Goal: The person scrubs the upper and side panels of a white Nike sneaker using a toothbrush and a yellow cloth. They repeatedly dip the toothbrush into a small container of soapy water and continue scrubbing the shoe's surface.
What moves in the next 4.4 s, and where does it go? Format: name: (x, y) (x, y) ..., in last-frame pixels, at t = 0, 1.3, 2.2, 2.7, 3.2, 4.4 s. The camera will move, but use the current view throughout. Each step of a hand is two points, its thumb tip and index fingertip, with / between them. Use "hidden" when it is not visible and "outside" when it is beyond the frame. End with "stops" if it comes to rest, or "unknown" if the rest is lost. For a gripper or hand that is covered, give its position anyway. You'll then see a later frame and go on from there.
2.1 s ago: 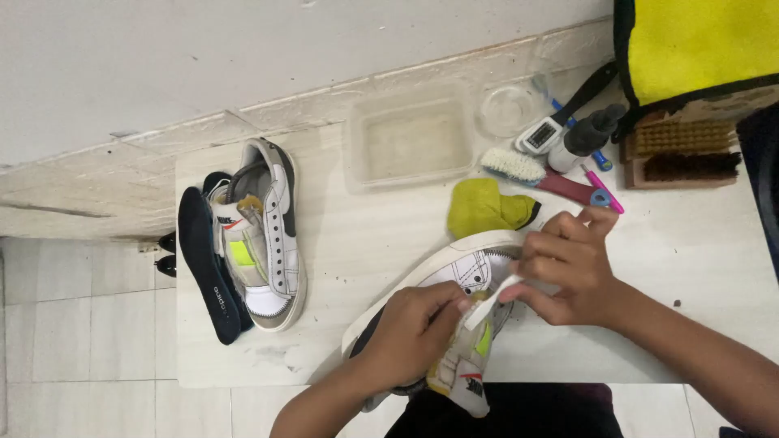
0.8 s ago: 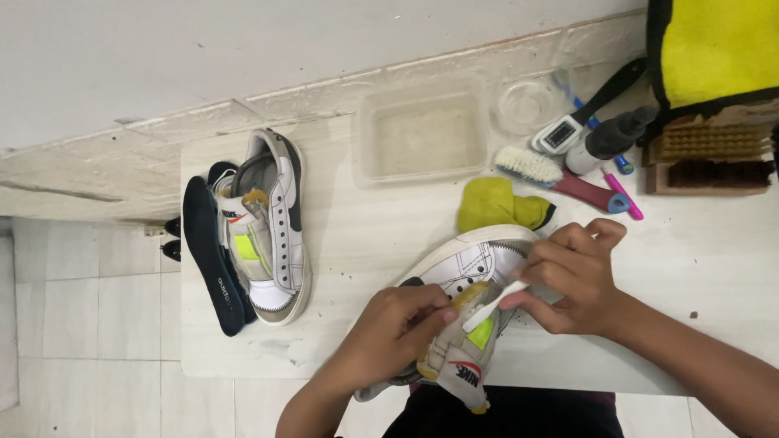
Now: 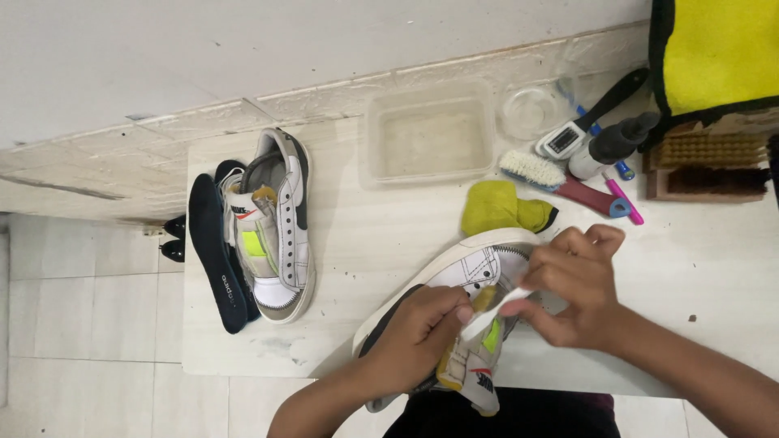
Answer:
white Nike sneaker: (447, 316) (443, 300) (450, 291) (450, 294) (430, 311) (427, 308)
white toothbrush: (511, 298) (525, 251) (525, 254) (527, 256) (477, 244) (478, 228)
left hand: (471, 305)/(453, 332) (434, 254)/(478, 257) (464, 272)/(460, 282) (472, 400)/(473, 341) (495, 329)/(471, 279) (538, 346)/(473, 294)
right hand: (500, 307)/(529, 293) (523, 253)/(543, 243) (519, 257)/(553, 256) (528, 254)/(559, 265) (491, 246)/(463, 248) (469, 244)/(470, 227)

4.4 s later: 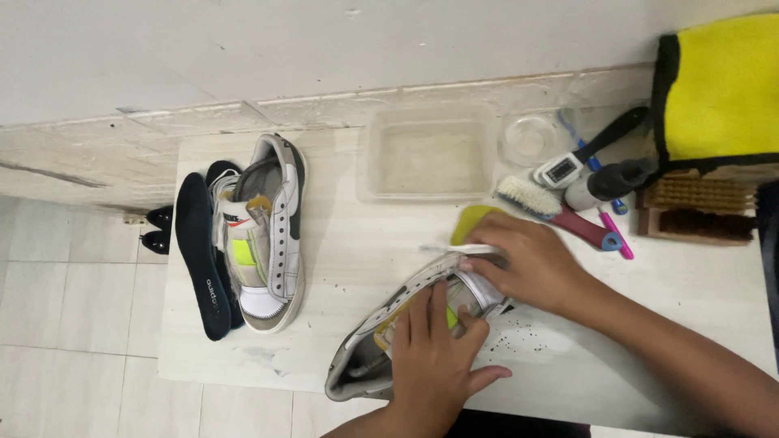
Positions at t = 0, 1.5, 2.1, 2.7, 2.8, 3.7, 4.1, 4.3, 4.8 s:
white toothbrush: (472, 249) (499, 311) (510, 321) (498, 307) (489, 295) (487, 300) (491, 308) (490, 318) (490, 306)
left hand: (524, 375)/(464, 317) (514, 350)/(467, 293) (510, 344)/(461, 316) (510, 351)/(466, 307) (502, 367)/(463, 320) (508, 379)/(461, 318) (447, 313)/(449, 320) (442, 312)/(447, 315) (447, 313)/(452, 321)
right hand: (462, 265)/(464, 248) (523, 337)/(486, 284) (552, 350)/(500, 301) (518, 335)/(485, 287) (530, 326)/(482, 281) (530, 334)/(477, 292) (556, 343)/(492, 311) (562, 357)/(486, 311) (548, 332)/(487, 306)

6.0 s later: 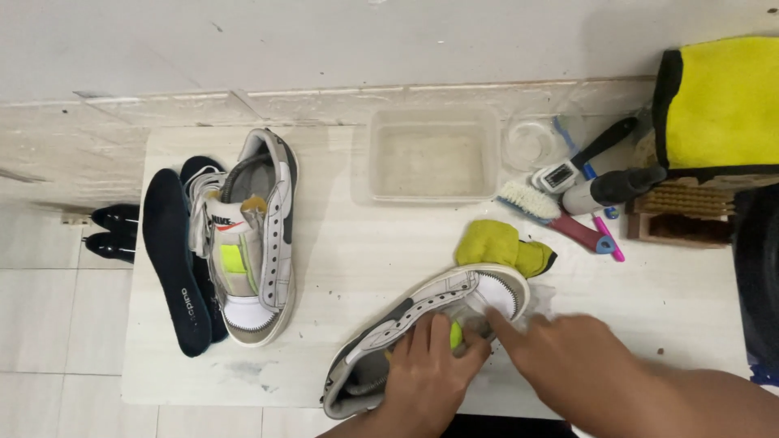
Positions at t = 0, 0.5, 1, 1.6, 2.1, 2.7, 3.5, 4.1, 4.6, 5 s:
white Nike sneaker: (424, 341) (425, 342) (428, 340) (424, 337) (426, 339) (417, 352) (414, 307) (419, 303) stops
white toothbrush: (494, 314) (494, 317) (487, 314) (488, 298) (500, 303) (564, 226) (539, 234) (498, 286) (497, 284) (497, 279)
left hand: (455, 330)/(467, 330) (460, 328)/(468, 331) (455, 332)/(465, 338) (457, 327)/(464, 335) (461, 328)/(462, 333) (416, 371)/(427, 354) (389, 319)/(366, 307) (420, 303)/(385, 314) (415, 298)/(387, 321) (413, 298)/(389, 320)
right hand: (558, 358)/(491, 306) (559, 350)/(493, 310) (538, 338)/(478, 307) (548, 304)/(472, 300) (567, 312)/(495, 301) (608, 206)/(601, 199) (575, 220)/(563, 226) (498, 257)/(528, 269) (498, 253)/(527, 267) (503, 248)/(521, 261)

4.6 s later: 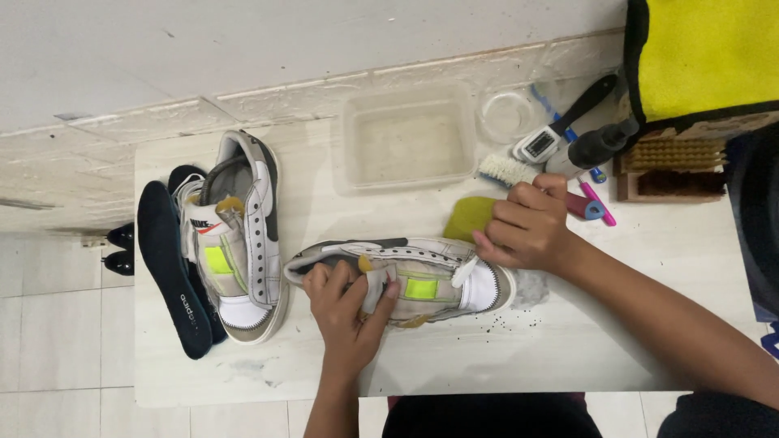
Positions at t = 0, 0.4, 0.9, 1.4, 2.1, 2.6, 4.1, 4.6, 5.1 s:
white toothbrush: (477, 258) (479, 253) (470, 271) (468, 297) (466, 306) (450, 323) hidden (478, 288) (461, 313)
left hand: (395, 280)/(370, 304) (394, 280)/(372, 304) (386, 279)/(368, 300) (384, 280)/(371, 299) (425, 321)/(414, 305) (396, 311)/(383, 312) (434, 324)/(434, 312) (429, 329)/(439, 307) (426, 335)/(441, 306)
right hand: (475, 226)/(507, 238) (481, 221)/(501, 233) (462, 242)/(484, 251) (467, 274)/(495, 281) (473, 300)/(508, 312) (440, 329)/(501, 323) (539, 122)/(525, 141) (467, 293)/(500, 271) (461, 314)/(497, 323)

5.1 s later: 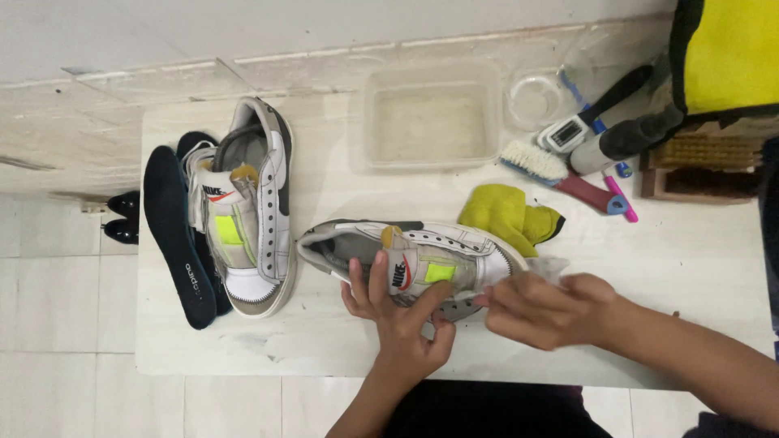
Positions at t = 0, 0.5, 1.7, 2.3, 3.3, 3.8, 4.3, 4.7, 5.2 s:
white Nike sneaker: (414, 268) (413, 264) (414, 267) (407, 261) (402, 262) stops
white toothbrush: (480, 299) (474, 308) (480, 293) (484, 290) (466, 294) (463, 289) (474, 269) (451, 283) (444, 277)
left hand: (437, 320)/(454, 292) (438, 318)/(453, 289) (436, 319)/(454, 289) (433, 306)/(401, 254) (414, 291)/(379, 226) (421, 296)/(379, 255) (415, 278)/(387, 263) (412, 274)/(388, 260) (408, 265)/(384, 255)
right hand: (480, 301)/(517, 312) (475, 312)/(519, 329) (470, 287)/(515, 298) (485, 265)/(517, 299) (520, 300)/(478, 297) (475, 286)/(472, 285) (489, 253)/(504, 237) (441, 267)/(480, 270) (421, 277)/(439, 281)

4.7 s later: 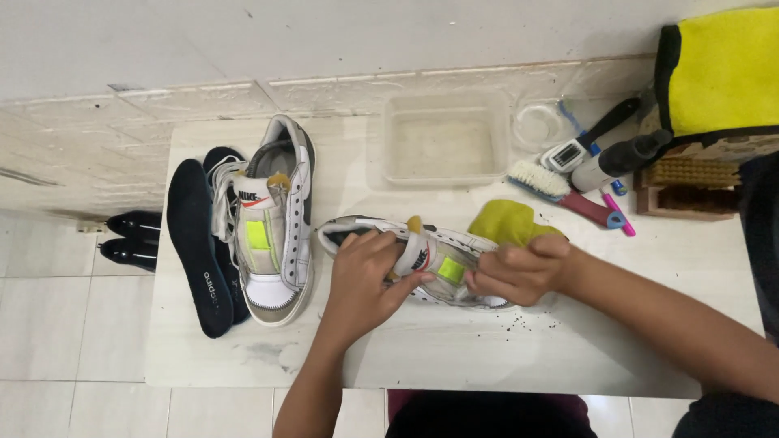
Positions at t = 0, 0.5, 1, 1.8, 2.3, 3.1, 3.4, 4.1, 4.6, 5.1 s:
white Nike sneaker: (424, 262) (422, 261) (425, 261) (426, 260) (427, 260) (411, 312) (404, 308) (396, 305) (397, 308) (400, 313)
white toothbrush: (470, 287) (464, 280) (458, 273) (489, 258) (497, 257) (464, 331) (430, 354) (426, 327) (455, 230) (482, 142)
left hand: (435, 276)/(409, 265) (430, 269)/(404, 262) (430, 270)/(403, 268) (430, 268)/(400, 273) (428, 267)/(399, 276) (431, 279)/(401, 300) (425, 280)/(396, 301) (425, 278)/(399, 296) (417, 273)/(395, 298) (418, 269)/(387, 290)
right hand: (461, 271)/(496, 275) (444, 279)/(459, 285) (462, 249)/(484, 262) (487, 231)/(519, 244) (496, 223)/(521, 236) (468, 304)/(500, 315) (423, 334)/(456, 341) (422, 305)/(450, 313) (400, 306)/(414, 311) (487, 103)/(522, 129)

